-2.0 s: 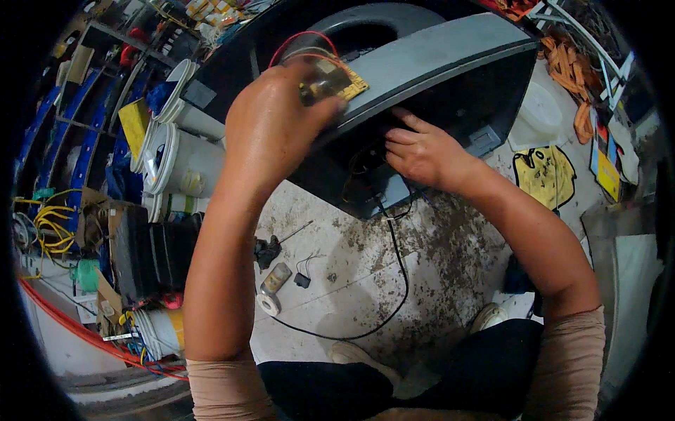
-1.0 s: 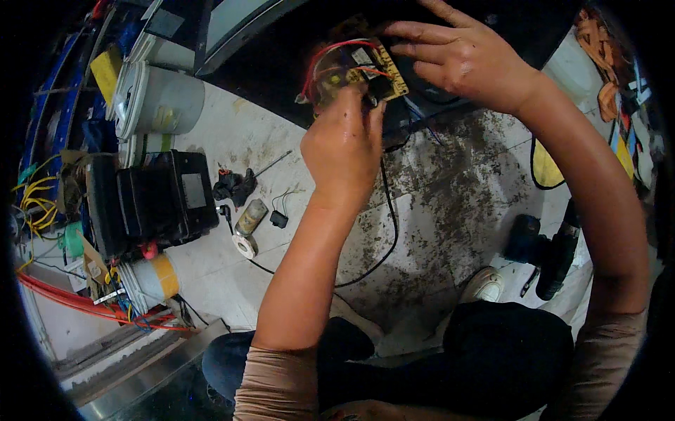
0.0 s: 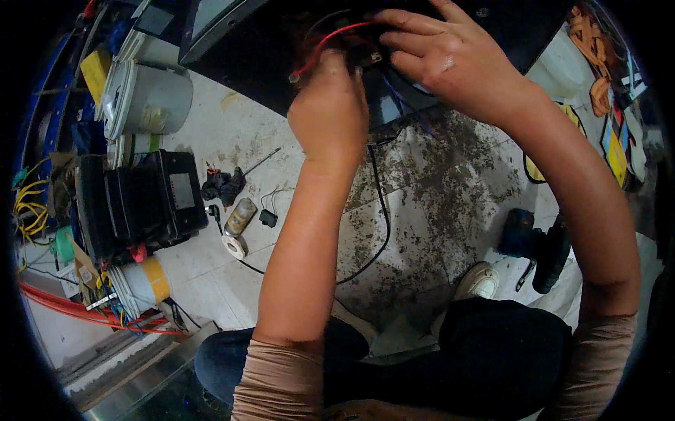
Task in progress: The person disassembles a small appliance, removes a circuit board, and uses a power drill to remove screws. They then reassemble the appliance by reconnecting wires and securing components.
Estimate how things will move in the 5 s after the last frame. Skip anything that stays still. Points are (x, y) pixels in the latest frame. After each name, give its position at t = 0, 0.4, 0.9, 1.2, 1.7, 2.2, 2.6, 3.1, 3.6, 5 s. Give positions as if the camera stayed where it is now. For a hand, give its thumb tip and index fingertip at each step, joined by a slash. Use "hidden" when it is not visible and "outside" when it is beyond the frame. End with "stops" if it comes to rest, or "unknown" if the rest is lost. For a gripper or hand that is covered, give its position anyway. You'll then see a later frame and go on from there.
yellow and green circuit board with wires: (346, 51) (338, 33) (321, 27) (326, 25) (326, 28) (329, 32) (368, 90) (424, 147) (423, 164) (383, 230)
left hand: (360, 72)/(338, 61) (362, 60)/(336, 55) (350, 51)/(329, 39) (352, 48)/(325, 38) (343, 56)/(321, 49) (350, 58)/(326, 50) (382, 118)/(370, 115) (422, 181)/(420, 191) (417, 200)/(419, 214) (369, 252)/(376, 271)
right hand: (417, 64)/(413, 58) (408, 66)/(410, 61) (411, 64)/(411, 61) (410, 68)/(409, 64) (407, 74)/(406, 67) (404, 69)/(402, 64) (408, 72)/(406, 65) (439, 98)/(429, 79) (367, 94)/(370, 94) (470, 23)/(461, 37)

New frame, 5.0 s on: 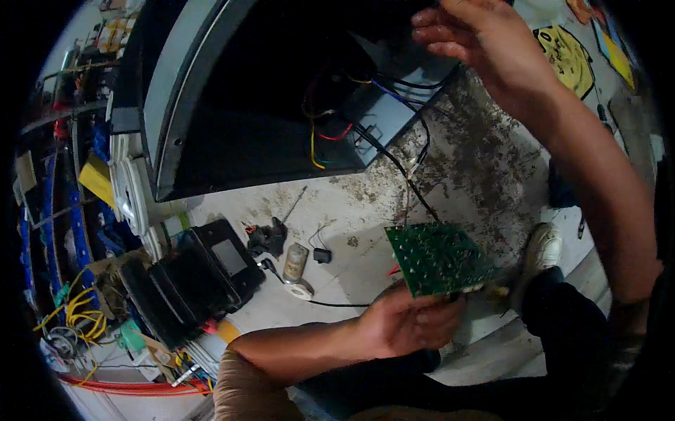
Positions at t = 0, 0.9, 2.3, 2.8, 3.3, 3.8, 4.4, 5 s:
yellow and green circuit board with wires: (439, 259) (428, 242) (397, 254) (397, 261) (412, 282) (391, 267) (389, 255) (381, 274)
black wire with white connector: (425, 142) hidden (379, 151) (397, 137) (396, 131) (422, 134) stops
left hand: (431, 286)/(444, 302) (422, 271)/(435, 279) (393, 284)/(417, 292) (389, 287)/(412, 289) (369, 284)/(408, 280) (390, 285)/(407, 290) (387, 282)/(411, 290) (377, 324)/(381, 323)
right hand: outside/(436, 11) (363, 122)/(352, 94) (382, 167)/(357, 118) (400, 144)/(378, 118) (391, 121)/(400, 137) outside/(435, 8) outside/(412, 3) (445, 5)/(424, 28)

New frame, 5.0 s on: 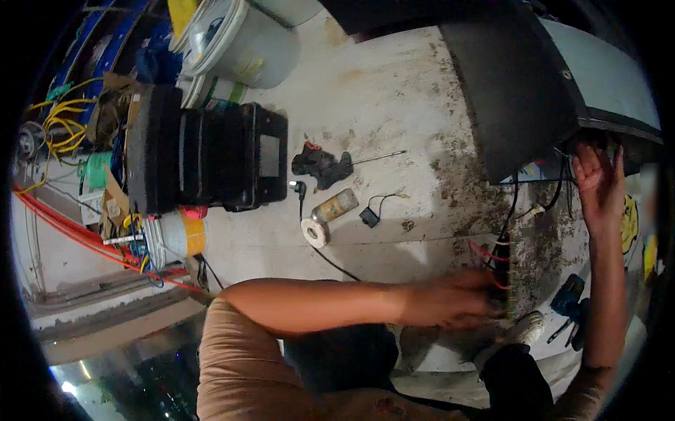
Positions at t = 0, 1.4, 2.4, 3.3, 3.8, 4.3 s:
yellow and green circuit board with wires: (500, 272) (122, 172) (125, 184) stops
dark gray work glove with orange cuff: (322, 165) (322, 165) (322, 165) (439, 236) (559, 146) (547, 121)
left hand: (487, 310)/(485, 311) (123, 183)/(130, 178) (270, 163)/(270, 148) (424, 221)/(429, 198) (557, 139)/(551, 125) (545, 145)/(541, 139)
right hand: (617, 150)/(597, 144) (606, 147)/(592, 137) (613, 147)/(596, 141) (620, 136)/(604, 146) stops

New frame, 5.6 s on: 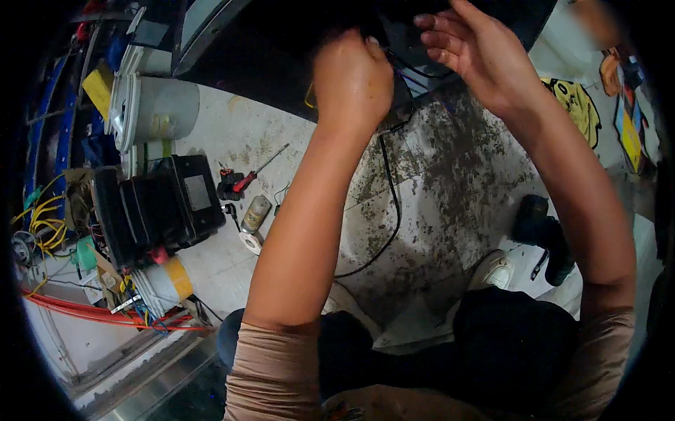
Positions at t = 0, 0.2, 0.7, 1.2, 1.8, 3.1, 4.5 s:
dark gray work glove with orange cuff: (353, 29) (344, 27) (363, 97) (362, 47) (351, 57) (342, 36) (442, 54)
left hand: (381, 40)/(362, 39) (368, 38)/(327, 38) (395, 137)/(383, 119) (382, 80)/(368, 66) (360, 96)/(351, 89) (349, 75)/(343, 62) (392, 16)/(418, 4)
right hand: outside/(438, 10) outside/(440, 14) outside/(438, 16) outside/(434, 15) outside/(438, 17) outside/(433, 17) (499, 21)/(493, 22)

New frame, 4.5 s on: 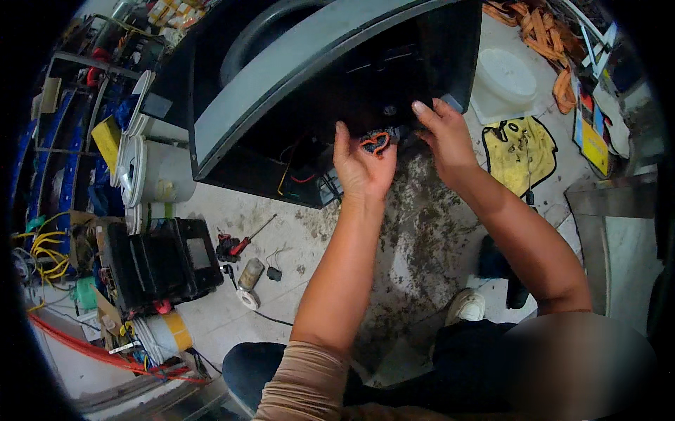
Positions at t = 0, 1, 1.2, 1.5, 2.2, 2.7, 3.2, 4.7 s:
dark gray work glove with orange cuff: (373, 143) (395, 138) (364, 152) (371, 163) (355, 140) (324, 134) hidden (330, 151)
left hand: (334, 121)/(356, 102) (385, 131)/(390, 120) (382, 145)/(378, 138) (356, 172)/(348, 167) (364, 175)/(374, 155) (329, 149)/(324, 132) (286, 155)/(283, 144) (335, 168)/(324, 140)
right hand: (416, 103)/(416, 102) (412, 111)/(409, 112) (408, 118)/(406, 118) (405, 111)/(406, 110) (422, 89)/(426, 79) (435, 57)/(433, 52) (439, 62)/(436, 54) (433, 53)/(431, 45)

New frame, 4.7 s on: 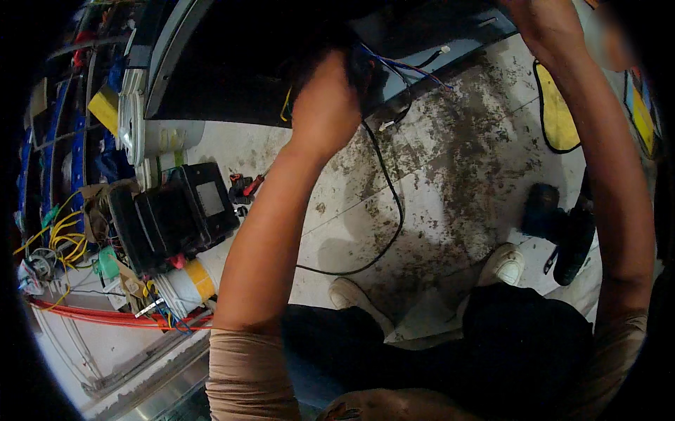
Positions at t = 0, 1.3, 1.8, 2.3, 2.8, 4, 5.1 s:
dark gray work glove with orange cuff: (348, 61) (328, 182) (340, 60) (327, 80) (338, 67) (406, 34) (322, 59)
left hand: (357, 82)/(339, 47) (326, 222)/(326, 177) (331, 246)/(343, 215) (320, 239)/(334, 210) (329, 234)/(343, 204) (354, 241)/(375, 210) (346, 239)/(361, 208)
right hand: outside (331, 203)/(333, 177) (338, 85)/(341, 71) (331, 92)/(337, 85) (338, 81)/(338, 71) (414, 18)/(425, 1) (328, 81)/(331, 74)

